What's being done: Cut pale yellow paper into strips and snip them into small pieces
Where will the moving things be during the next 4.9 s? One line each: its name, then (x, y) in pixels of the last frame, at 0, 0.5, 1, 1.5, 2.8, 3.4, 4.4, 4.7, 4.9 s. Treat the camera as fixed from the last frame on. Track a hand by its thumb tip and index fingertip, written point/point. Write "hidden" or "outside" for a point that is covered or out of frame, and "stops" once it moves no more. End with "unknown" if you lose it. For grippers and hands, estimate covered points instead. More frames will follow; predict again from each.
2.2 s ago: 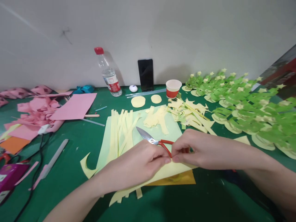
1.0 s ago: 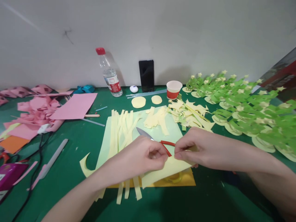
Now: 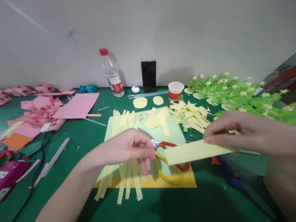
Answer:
long wide pale yellow paper strip: (206, 149) (179, 149) (167, 153) (172, 132) (174, 153) (172, 145) (169, 143) (166, 143) (165, 145)
left hand: (159, 154)/(153, 166) (180, 149)/(183, 144) (155, 121)/(153, 132) (174, 138)/(174, 152) (165, 156)/(166, 175) (163, 151)/(167, 171) (161, 146)/(162, 159) (157, 150)/(159, 164) (158, 150)/(158, 166)
right hand: (204, 142)/(231, 152) (175, 147)/(195, 159) (156, 163)/(166, 178) (170, 135)/(177, 139) (175, 148)/(172, 155) (191, 133)/(193, 142) (175, 139)/(173, 141) (178, 138)/(172, 150) (170, 142)/(167, 152)

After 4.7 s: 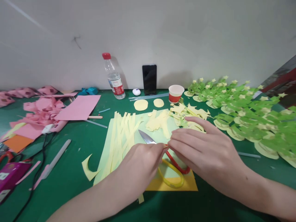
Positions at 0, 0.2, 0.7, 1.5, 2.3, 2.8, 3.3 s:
long wide pale yellow paper strip: (167, 146) (166, 147) (171, 143) (169, 146) (166, 141) (171, 145) (170, 131)
left hand: (158, 152)/(160, 166) (159, 152)/(159, 168) (158, 150)/(162, 164) (161, 152)/(168, 159) (157, 146)/(159, 157) (168, 151)/(176, 149) (148, 129)/(151, 135)
right hand: (178, 140)/(173, 152) (171, 144)/(168, 154) (184, 130)/(183, 139) (175, 141)/(174, 150) (205, 108)/(205, 117) (181, 145)/(183, 162) (196, 128)/(199, 145)

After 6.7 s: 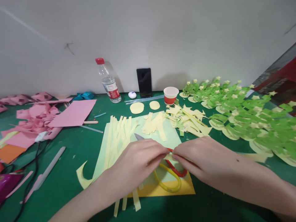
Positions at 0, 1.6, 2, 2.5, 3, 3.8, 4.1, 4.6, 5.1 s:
long wide pale yellow paper strip: (171, 155) (177, 142) (174, 148) (182, 140) (168, 132) (164, 144) (157, 129) (160, 163) (160, 147)
left hand: (164, 155)/(169, 155) (154, 132)/(155, 132) (167, 151)/(169, 149) (138, 125)/(142, 129) (154, 145)/(159, 145) (147, 152)/(158, 150) (137, 152)/(143, 150) (149, 164)/(153, 172) (138, 171)/(148, 157)

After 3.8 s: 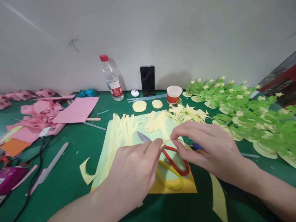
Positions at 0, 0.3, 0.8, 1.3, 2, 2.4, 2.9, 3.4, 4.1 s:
long wide pale yellow paper strip: (169, 142) (163, 126) (165, 160) (166, 144) (159, 123) (166, 152) (148, 138) (141, 143) (164, 148)
left hand: (151, 149)/(163, 147) (143, 148)/(149, 147) (155, 161)/(158, 169) (144, 167)/(153, 154) unknown
right hand: (175, 136)/(173, 144) (191, 118)/(187, 125) (170, 155)/(167, 164) (181, 135)/(179, 145) (192, 121)/(190, 131) (176, 147)/(174, 155) (197, 113)/(198, 122) (227, 87)/(219, 95) (171, 143)/(169, 150)

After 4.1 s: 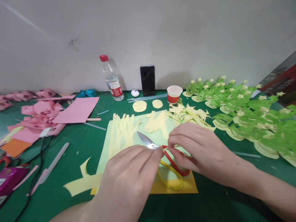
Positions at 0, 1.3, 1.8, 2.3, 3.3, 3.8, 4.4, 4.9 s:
long wide pale yellow paper strip: (164, 149) (167, 150) (168, 126) (193, 127) (161, 136) (165, 140) (170, 155) (162, 161)
left hand: (155, 158)/(161, 154) (165, 156)/(169, 155) (136, 119)/(140, 123) (126, 113)/(128, 116) (155, 126)/(147, 140) (166, 137)/(165, 141) (176, 155)/(155, 162) (169, 141)/(178, 146)
right hand: (171, 144)/(169, 150) (174, 151)/(178, 165) unknown

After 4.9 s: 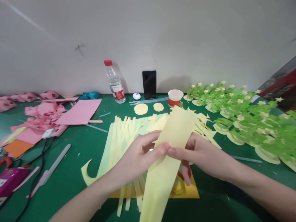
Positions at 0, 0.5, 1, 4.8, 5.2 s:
long wide pale yellow paper strip: (165, 163) (159, 160) (196, 118) (166, 129) (176, 142)
left hand: (171, 144)/(180, 149) (164, 161)/(151, 172) (122, 154)/(118, 149) (153, 132)/(154, 137) (159, 144)/(162, 150)
right hand: (161, 153)/(172, 173) (188, 131)/(195, 138) (256, 80)/(264, 88) (217, 128)/(219, 85) (192, 137)/(191, 143)

